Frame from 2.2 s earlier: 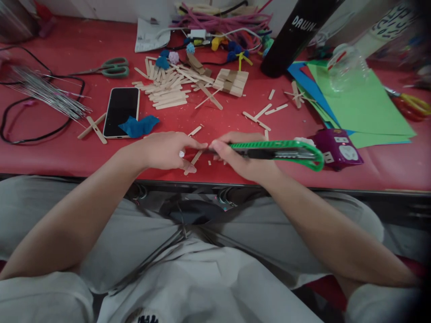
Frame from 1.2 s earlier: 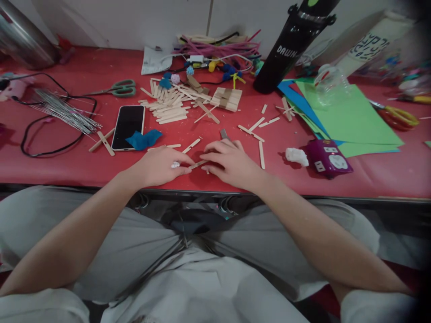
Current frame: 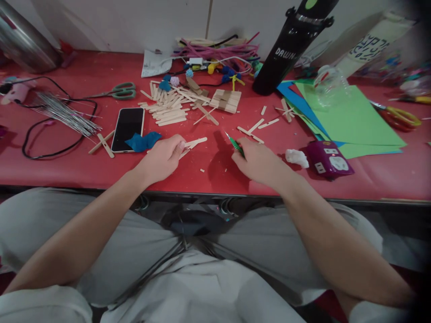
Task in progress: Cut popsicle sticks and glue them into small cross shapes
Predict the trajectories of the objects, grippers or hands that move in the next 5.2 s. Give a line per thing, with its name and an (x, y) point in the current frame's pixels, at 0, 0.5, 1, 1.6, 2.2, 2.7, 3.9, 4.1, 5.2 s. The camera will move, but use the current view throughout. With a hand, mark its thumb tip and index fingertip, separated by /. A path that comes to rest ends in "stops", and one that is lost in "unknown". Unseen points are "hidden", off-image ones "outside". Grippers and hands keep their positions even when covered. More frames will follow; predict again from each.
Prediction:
green utility knife: (238, 147) (211, 152) (203, 153) (199, 152) stops
wooden popsicle stick: (194, 143) (182, 140) stops
left hand: (185, 143)/(183, 153) (176, 141)/(172, 146) stops
right hand: (233, 153)/(235, 154) (211, 155)/(207, 158) (208, 156)/(194, 141) (207, 159)/(193, 142) (208, 161)/(196, 143) (207, 160)/(194, 141) stops

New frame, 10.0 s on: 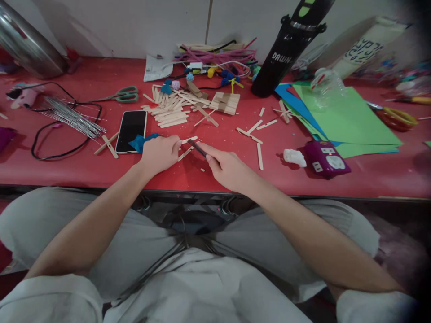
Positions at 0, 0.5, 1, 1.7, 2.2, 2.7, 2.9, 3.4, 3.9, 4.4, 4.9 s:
green utility knife: (203, 152) (202, 152) (201, 152) (201, 151) (201, 153) (201, 153) (201, 152) (199, 155) (208, 146) (219, 136) (219, 136)
wooden popsicle stick: (185, 141) (185, 141) (185, 141) (186, 141) (186, 141) (185, 141) (185, 140) (186, 142) (179, 124) (209, 139) (209, 145)
left hand: (179, 143)/(175, 148) (179, 143)/(175, 148) (178, 144)/(175, 148) (179, 142)/(175, 148) (180, 143)/(176, 148) (179, 143)/(175, 147) (179, 143)/(176, 147) (179, 144)/(175, 148) (171, 131)/(170, 142) (197, 149)/(194, 160) (199, 155)/(197, 161)
right hand: (208, 159)/(197, 142) (207, 157)/(196, 142) (208, 161)/(195, 144) (207, 160)/(196, 143) (208, 160)/(196, 144) (208, 161)/(196, 143) (208, 160)/(196, 143) (207, 162)/(194, 145) (220, 157)/(210, 135) (199, 149)/(200, 152) (204, 149)/(210, 158)

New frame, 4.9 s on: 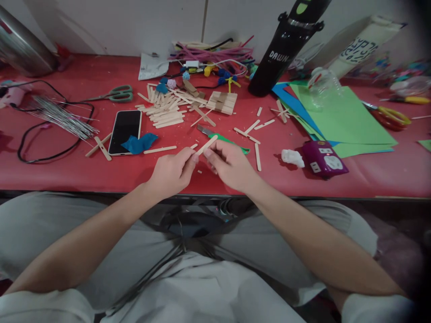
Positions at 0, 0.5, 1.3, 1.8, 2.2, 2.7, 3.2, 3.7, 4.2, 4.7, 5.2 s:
green utility knife: (224, 140) (224, 140) (224, 140) (221, 141) (210, 155) (201, 156) (199, 155) stops
wooden popsicle stick: (206, 146) (202, 141) (206, 144) (186, 141) (175, 142) (172, 146) stops
left hand: (195, 157)/(193, 163) (190, 149)/(187, 162) (194, 151)/(193, 161) (177, 139)/(171, 143) (168, 133)/(160, 140) (171, 129)/(161, 139) (169, 127)/(162, 136) (170, 127)/(161, 137) (171, 128)/(155, 139) stops
right hand: (201, 150)/(207, 160) (199, 152)/(200, 156) (205, 149)/(206, 154) (218, 144)/(217, 136) (201, 158)/(197, 153) (196, 160)/(190, 157) (196, 156)/(192, 158) (196, 157)/(191, 158) (197, 159)/(191, 161) (195, 158)/(192, 164) (197, 159)/(193, 164)

